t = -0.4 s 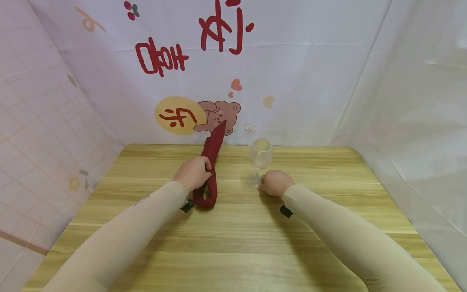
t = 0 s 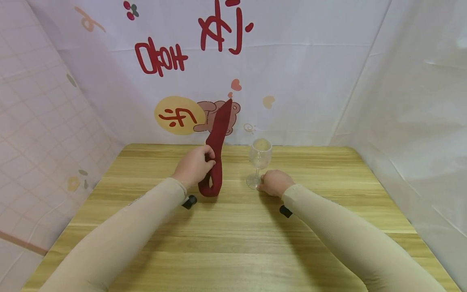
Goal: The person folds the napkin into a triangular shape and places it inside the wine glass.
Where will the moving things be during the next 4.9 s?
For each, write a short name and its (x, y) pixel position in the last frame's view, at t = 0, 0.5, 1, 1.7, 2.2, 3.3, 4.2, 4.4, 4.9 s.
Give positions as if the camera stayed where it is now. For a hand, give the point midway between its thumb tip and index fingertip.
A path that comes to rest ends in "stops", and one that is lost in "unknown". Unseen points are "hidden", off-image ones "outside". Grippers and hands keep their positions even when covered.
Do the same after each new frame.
dark red folded cloth napkin: (215, 151) (220, 120) (230, 98) (245, 87) (254, 93) (261, 107) (262, 117) (265, 124) (266, 131)
left hand: (214, 161) (222, 135) (233, 113) (256, 103) (264, 108) (269, 123) (268, 131) (267, 135) (268, 143)

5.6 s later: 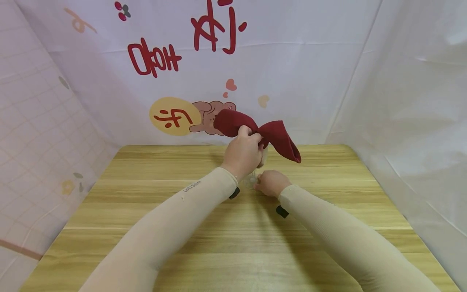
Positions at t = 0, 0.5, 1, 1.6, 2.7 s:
dark red folded cloth napkin: (260, 133) (258, 136) (257, 136) (260, 139) (260, 143)

